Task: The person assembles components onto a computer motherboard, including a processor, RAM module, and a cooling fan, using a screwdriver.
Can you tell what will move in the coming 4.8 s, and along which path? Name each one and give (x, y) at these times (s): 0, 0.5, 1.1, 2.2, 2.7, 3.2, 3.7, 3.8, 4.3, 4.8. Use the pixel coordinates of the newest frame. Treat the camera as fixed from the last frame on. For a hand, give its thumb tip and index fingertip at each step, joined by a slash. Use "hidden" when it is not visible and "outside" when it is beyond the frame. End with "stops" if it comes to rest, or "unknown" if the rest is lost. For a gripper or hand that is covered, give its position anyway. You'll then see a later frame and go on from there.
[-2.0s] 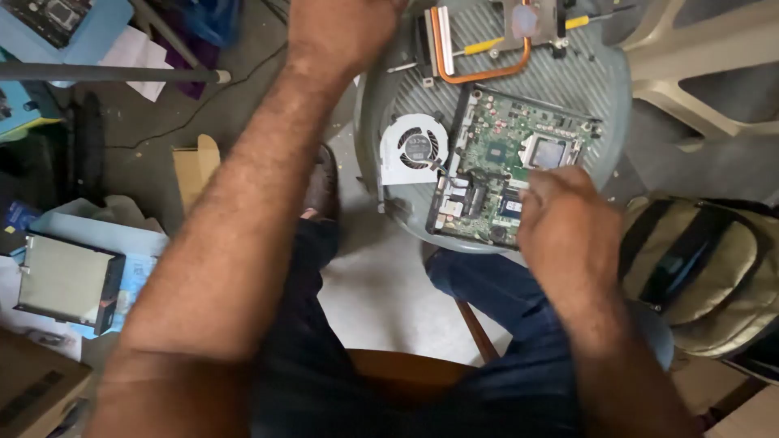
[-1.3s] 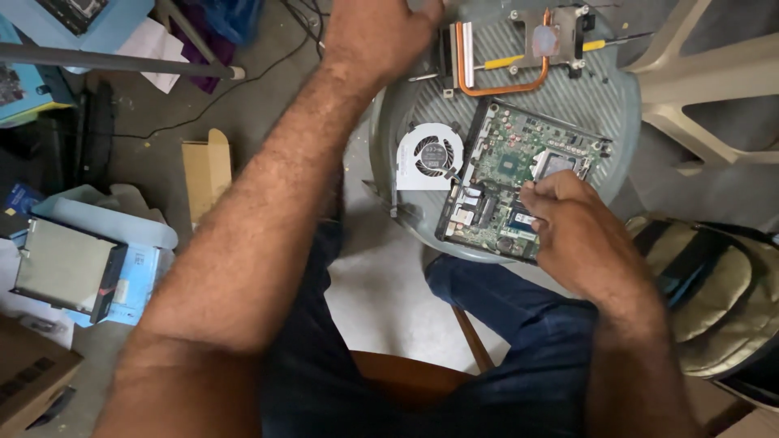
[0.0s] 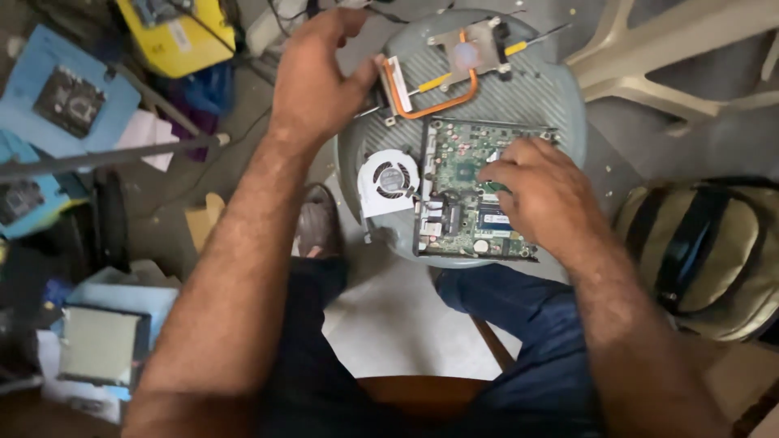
silver blower cooling fan: (389, 181) (389, 181) (389, 181) (458, 144) (428, 157) (442, 156) (451, 162) stops
left hand: (373, 63)/(359, 21) (383, 60)/(376, 16) (405, 134)/(395, 88) (418, 180)/(436, 105) (400, 200)/(384, 129) (407, 202)/(405, 110) (397, 93)/(373, 35) (404, 85)/(381, 19) (407, 113)/(394, 22) (405, 108)/(401, 29)
right hand: (500, 199)/(481, 178) (503, 177)/(480, 164) (574, 103)/(589, 78) (565, 108)/(580, 82) (562, 113)/(578, 84) (561, 119)/(577, 85) (565, 117)/(582, 82) (565, 118)/(582, 84) (566, 122)/(583, 91) (560, 125)/(580, 92)

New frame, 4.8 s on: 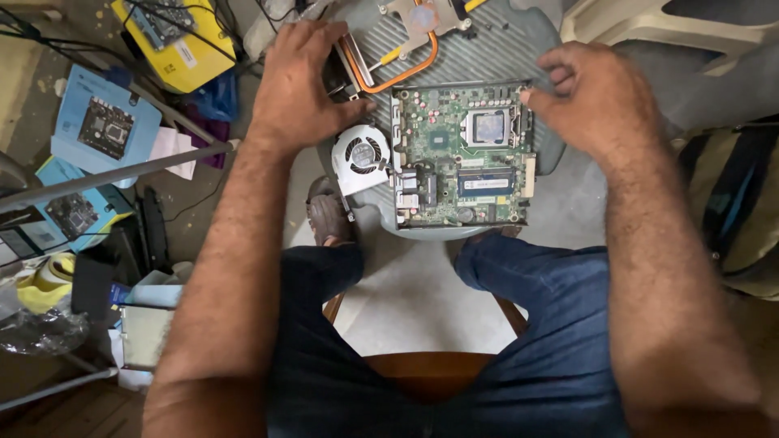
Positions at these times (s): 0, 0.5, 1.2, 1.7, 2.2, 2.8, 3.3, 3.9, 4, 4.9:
heatsink with copper heat pipe: (399, 36) (400, 33) (387, 23) (378, 22) (452, 53) (453, 56) (456, 59) (464, 96) (465, 97) (459, 78)
left hand: (363, 105)/(342, 25) (371, 100)/(339, 25) (361, 97)/(327, 13) (355, 79)/outside (378, 116)/(366, 24) (384, 116)/(369, 28) (385, 123)/(373, 29) (398, 148)/(393, 81) (398, 152)/(395, 101) (377, 100)/(403, 112)
right hand: (528, 102)/(548, 63) (526, 102)/(548, 63) (527, 100)/(546, 63) (545, 62)/(570, 32) (550, 71)/(588, 24) (532, 84)/(586, 27) (560, 80)/(586, 33) (574, 32)/(578, 35) (572, 41)/(577, 39) (581, 62)/(577, 63)

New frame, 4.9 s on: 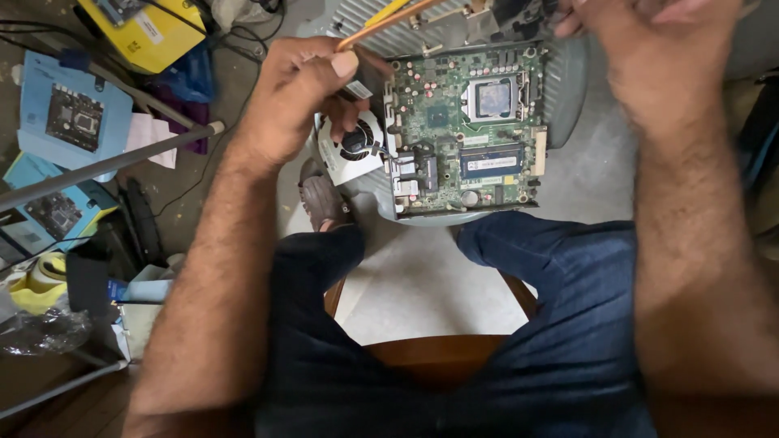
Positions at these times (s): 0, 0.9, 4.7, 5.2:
heatsink with copper heat pipe: (444, 27) (426, 54) (461, 98) (458, 101)
left hand: (344, 62)/(380, 75) (333, 30)/(360, 99) unknown
right hand: outside (583, 61)/(556, 51) (492, 142)/(513, 90) (487, 142)/(507, 93)

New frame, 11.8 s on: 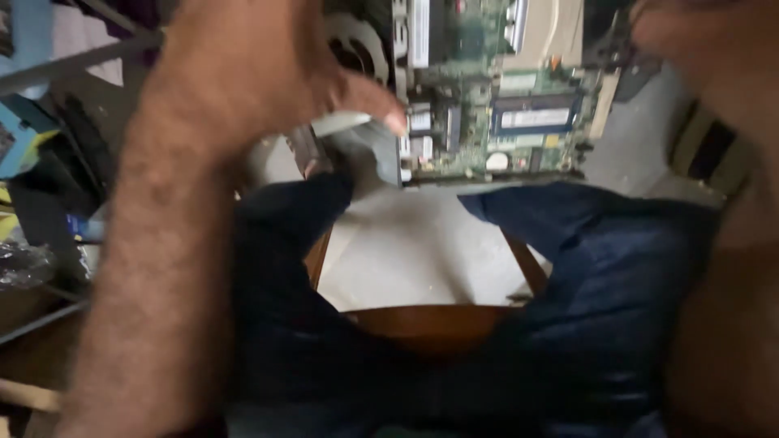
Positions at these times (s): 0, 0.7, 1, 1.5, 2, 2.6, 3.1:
heatsink with copper heat pipe: (511, 17) (511, 46) (516, 64) (514, 72) (515, 66) (516, 65) (526, 75)
right hand: (621, 35)/(627, 27) (620, 56)/(635, 32) (616, 75)/(639, 53) (613, 81)/(637, 61) (618, 74)/(636, 59) (620, 73)/(639, 56) (629, 84)/(642, 60)

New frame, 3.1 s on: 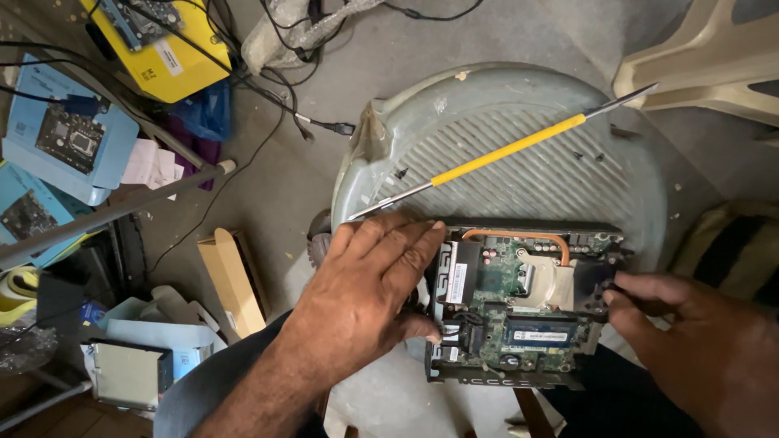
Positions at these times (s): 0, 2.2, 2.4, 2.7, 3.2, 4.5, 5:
heatsink with copper heat pipe: (529, 271) (509, 272) (507, 273) (513, 276) (508, 252) (521, 263) (521, 263)
left hand: (434, 345)/(439, 227) (443, 323)/(418, 266) (444, 315)/(421, 267) (451, 316)/(435, 272) (539, 342)/(555, 312) (511, 337)/(598, 290) (512, 345)/(603, 292)
right hand: (614, 300)/(622, 280) (605, 268)/(597, 257) (596, 272)/(597, 259) (575, 276)/(612, 268) (579, 266)/(610, 262) (613, 336)/(616, 323) (586, 331)/(587, 305)

